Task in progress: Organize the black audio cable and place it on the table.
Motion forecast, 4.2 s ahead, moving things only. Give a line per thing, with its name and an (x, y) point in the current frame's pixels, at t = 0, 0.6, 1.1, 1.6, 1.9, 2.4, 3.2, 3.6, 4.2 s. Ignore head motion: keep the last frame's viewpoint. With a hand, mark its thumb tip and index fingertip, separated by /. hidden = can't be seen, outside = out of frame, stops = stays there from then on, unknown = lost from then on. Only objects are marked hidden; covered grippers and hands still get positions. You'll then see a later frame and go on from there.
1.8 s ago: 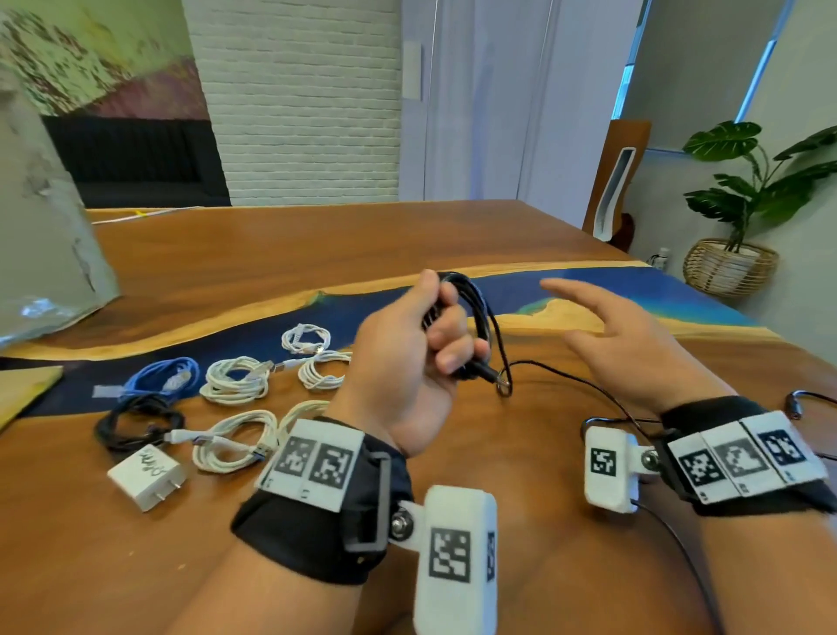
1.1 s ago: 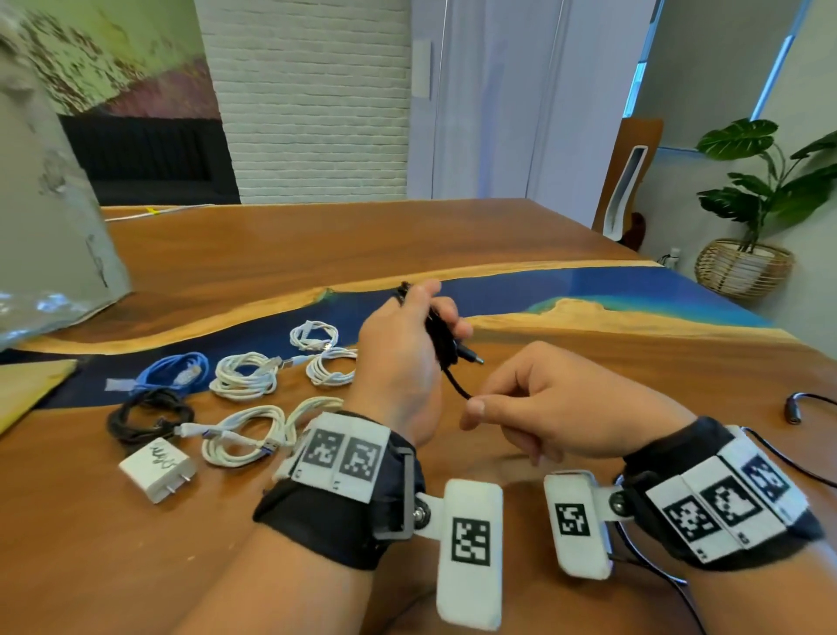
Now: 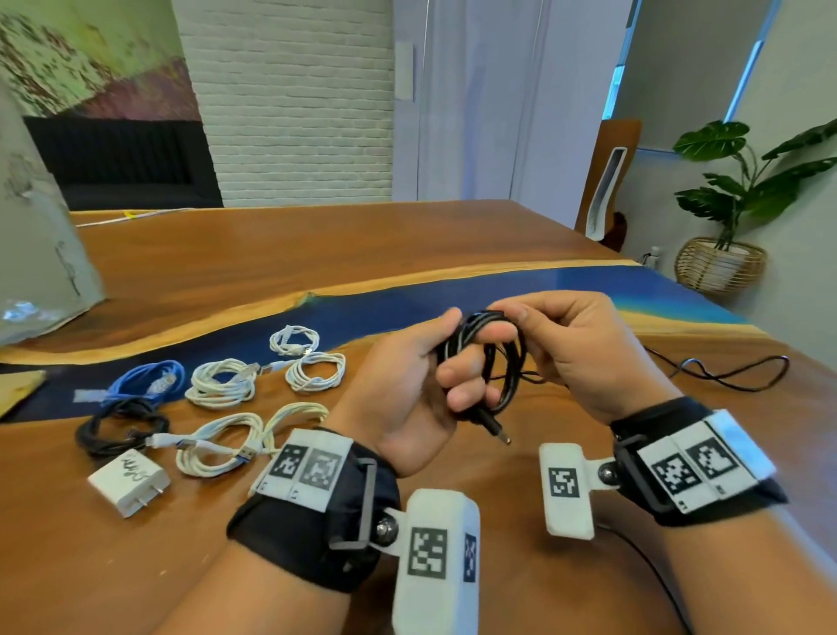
black audio cable: (487, 356) (393, 334) (488, 397) (435, 315) (368, 310) (360, 309) (412, 293) (327, 317) (474, 382)
left hand: (458, 311)/(518, 337) (379, 286)/(399, 289) (491, 349)/(533, 406) (384, 275)/(417, 293) (319, 291)/(344, 278) (309, 293)/(333, 278) (358, 268)/(389, 262) (281, 285)/(299, 280) (465, 308)/(507, 387)
right hand: (512, 301)/(492, 307) (456, 399)/(462, 423) (510, 347)/(505, 344) (501, 325)/(499, 382) (555, 286)/(538, 305) (603, 282)/(598, 330) (593, 277)/(582, 260) (513, 381)/(508, 385) (526, 303)/(525, 308)

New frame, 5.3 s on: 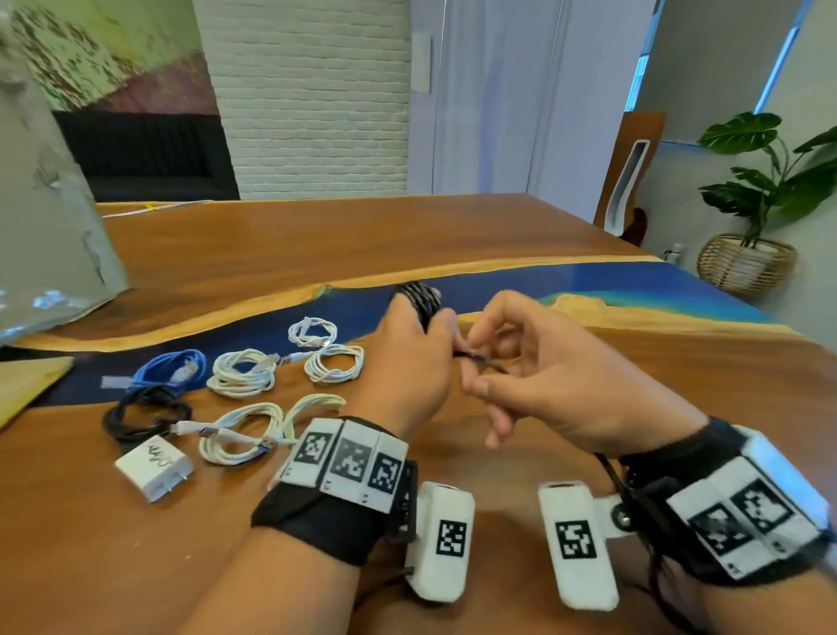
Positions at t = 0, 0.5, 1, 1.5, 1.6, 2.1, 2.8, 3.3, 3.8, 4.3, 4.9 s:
black audio cable: (424, 304) (487, 340) (423, 344) (406, 304) (392, 295) (370, 309) (425, 305) (380, 310) (360, 307) (365, 296) (495, 336)
left hand: (452, 308)/(447, 312) (470, 298)/(487, 332) (395, 297)/(412, 324) (364, 265)/(394, 285) (347, 258)/(380, 277) (324, 275)/(351, 290) (386, 261)/(416, 284) (329, 274)/(360, 285) (309, 276)/(343, 281) (313, 262)/(348, 273) (455, 283)/(478, 317)
right hand: (469, 382)/(476, 355) (566, 289)/(563, 276) (601, 259)/(567, 233) (524, 348)/(511, 328) (535, 328)/(522, 317) (606, 276)/(628, 311) (517, 333)/(544, 363) (635, 308)/(628, 285) (601, 345)/(592, 307) (593, 318)/(594, 287) (537, 304)/(518, 291)

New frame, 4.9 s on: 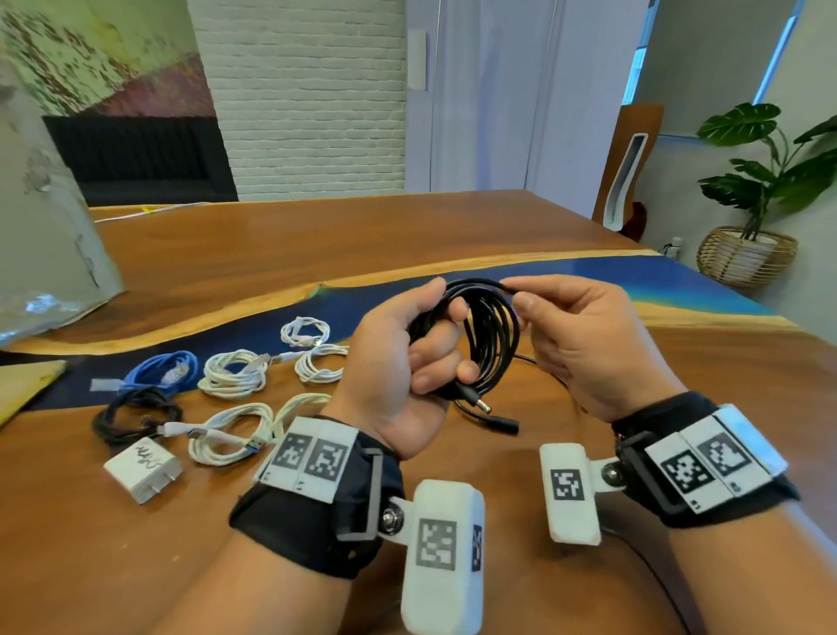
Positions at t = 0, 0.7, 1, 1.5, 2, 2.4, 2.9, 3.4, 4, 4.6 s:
black audio cable: (481, 333) (484, 354) (482, 354) (478, 362) (453, 355) (454, 342) (425, 342) (402, 337) (421, 346) (434, 345)
left hand: (439, 279)/(461, 313) (455, 289)/(455, 345) (462, 294)/(462, 340) (454, 301)/(462, 344) (424, 300)/(433, 337) (417, 290)/(431, 327) (386, 298)/(401, 331) (356, 293)/(371, 322) (389, 305)/(397, 333) (396, 302)/(405, 329)
right hand: (524, 299)/(505, 286) (494, 316)/(455, 343) (471, 369)/(456, 345) (468, 361)/(489, 297) (513, 287)/(483, 263) (542, 287)/(545, 304) (550, 288)/(591, 319) (563, 310)/(544, 308) (437, 386)/(439, 366) (454, 394)/(469, 363)

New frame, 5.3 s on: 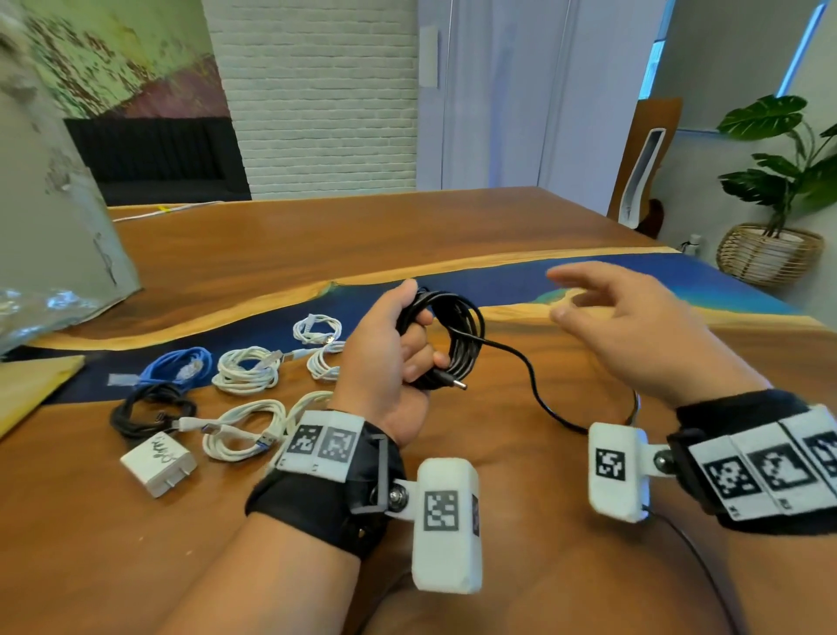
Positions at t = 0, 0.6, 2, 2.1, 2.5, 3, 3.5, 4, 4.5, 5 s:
black audio cable: (452, 335) (481, 330) (495, 337) (499, 336) (491, 334) (483, 328) (465, 308) (438, 294) (442, 280) (427, 286)
left hand: (410, 284)/(425, 316) (431, 263)/(451, 310) (490, 268)/(495, 332) (488, 269)/(498, 334) (496, 307)/(491, 324) (477, 302)/(478, 337) (455, 307)/(449, 321) (429, 287)/(417, 319) (431, 270)/(431, 280) (421, 273)/(425, 287)
right hand: (551, 307)/(542, 270) (520, 309)/(512, 311) (498, 313)/(483, 345) (491, 314)/(477, 340) (502, 322)/(482, 310) (507, 340)/(505, 290) (553, 280)/(548, 259) (557, 310)/(528, 310) (575, 279)/(606, 319) (596, 292)/(587, 287)

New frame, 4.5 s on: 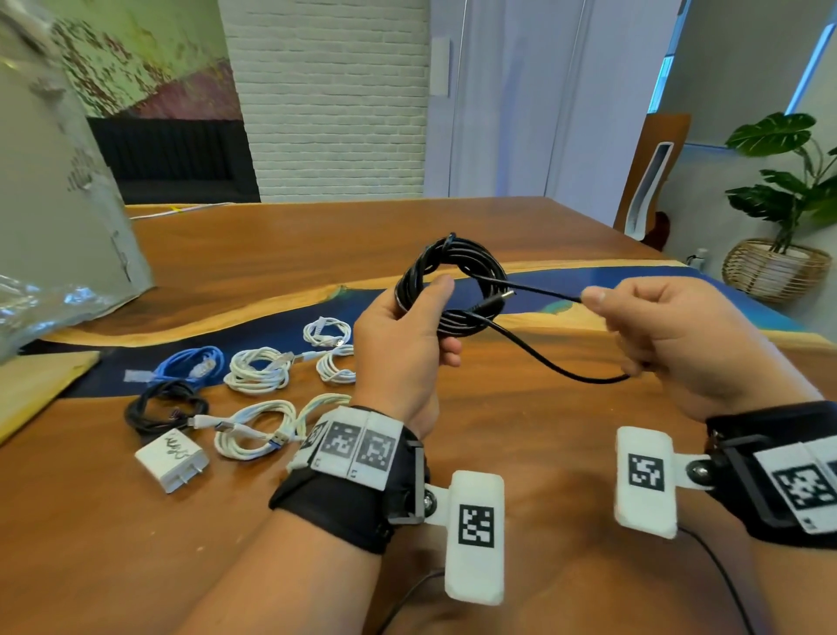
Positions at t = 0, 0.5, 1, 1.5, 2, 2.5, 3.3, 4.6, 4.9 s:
black audio cable: (456, 288) (440, 293) (507, 296) (494, 306) (519, 313) (534, 363) (503, 346) (504, 351) (477, 349)
left hand: (445, 278)/(445, 288) (435, 280)/(439, 294) (497, 289)/(502, 306) (484, 299)/(491, 316) (514, 325)/(490, 307) (533, 341)/(534, 293) (487, 311)/(482, 306) (473, 314)/(501, 286) (447, 313)/(471, 292)
right hand: (588, 291)/(617, 331) (607, 304)/(598, 299) (517, 345)/(513, 362) (508, 348)/(498, 336) (529, 331)/(521, 329) (537, 350)/(534, 339) (516, 329)/(523, 276) (601, 252)/(558, 282) (562, 282)/(543, 292)

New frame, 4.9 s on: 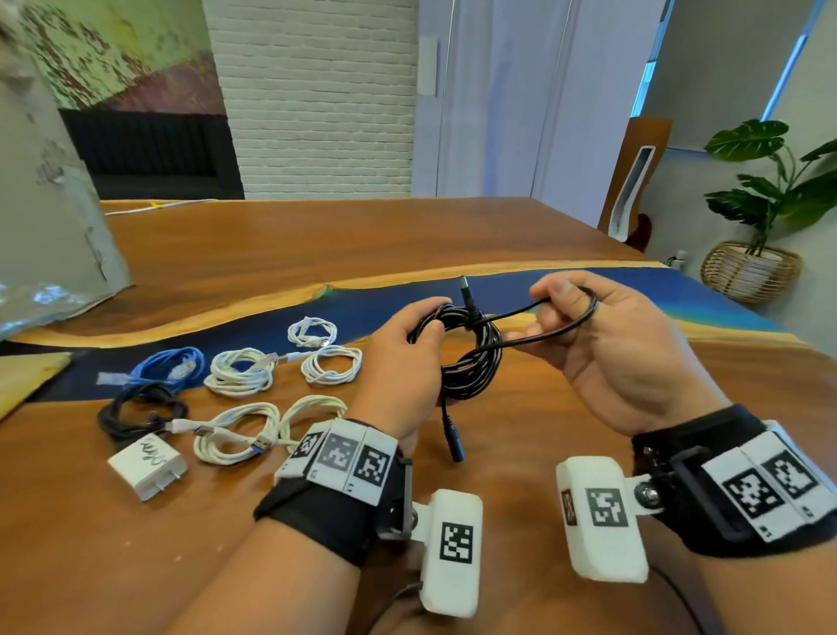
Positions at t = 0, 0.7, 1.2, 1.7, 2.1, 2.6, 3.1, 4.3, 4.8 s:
black audio cable: (464, 350) (444, 318) (489, 324) (487, 338) (493, 342) (494, 344) (440, 321) (464, 310) (494, 318)
left hand: (434, 314)/(459, 292) (413, 291)/(427, 263) (452, 297)/(473, 268) (458, 312)/(477, 286) (466, 313)/(483, 296) (471, 312)/(485, 298) (414, 288)/(432, 272) (424, 290)/(448, 284) (461, 292)/(481, 284)
right hand: (550, 283)/(530, 292) (565, 317)/(555, 327) (491, 356)/(476, 348) (493, 336)/(474, 329) (498, 341)/(489, 294) (491, 329)/(502, 291) (513, 335)/(505, 329) (494, 345)/(452, 337) (494, 347)/(476, 333)

